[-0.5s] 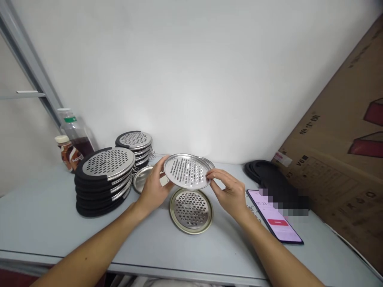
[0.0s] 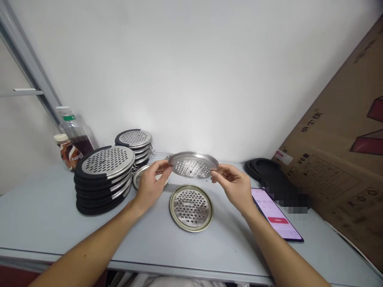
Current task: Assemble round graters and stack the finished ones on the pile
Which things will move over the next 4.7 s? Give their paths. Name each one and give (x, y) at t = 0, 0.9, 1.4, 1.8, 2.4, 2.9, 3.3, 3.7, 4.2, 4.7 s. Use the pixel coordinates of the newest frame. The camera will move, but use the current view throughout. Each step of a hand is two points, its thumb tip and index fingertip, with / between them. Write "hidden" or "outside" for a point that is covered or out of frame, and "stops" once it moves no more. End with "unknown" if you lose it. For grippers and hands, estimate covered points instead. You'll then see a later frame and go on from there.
perforated round steel grater lid: (193, 165) (192, 202) (192, 204) (192, 204) (192, 207) (192, 208) (192, 206) (192, 204) stops
left hand: (172, 168)/(171, 163) (181, 201)/(176, 189) (179, 207)/(177, 191) (180, 205)/(177, 192) (181, 208)/(179, 193) (180, 208)/(181, 190) (184, 201)/(181, 191) (184, 196)/(180, 191) (194, 221)/(199, 193) (190, 222)/(195, 193)
right hand: (213, 172)/(213, 169) (205, 193)/(212, 202) (202, 200)/(213, 205) (203, 203)/(203, 196) (204, 207)/(202, 192) (206, 212)/(198, 190) (201, 207)/(197, 189) (198, 193)/(198, 188) (199, 190)/(199, 185) (283, 179)/(286, 180)

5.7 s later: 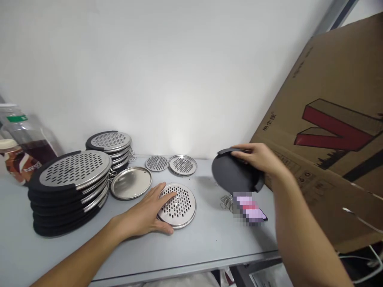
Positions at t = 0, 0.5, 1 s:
black round rubber cover: (237, 171) (208, 188) (206, 190)
right hand: (233, 154)/(231, 151) (208, 170)/(207, 170) (207, 172)/(206, 174)

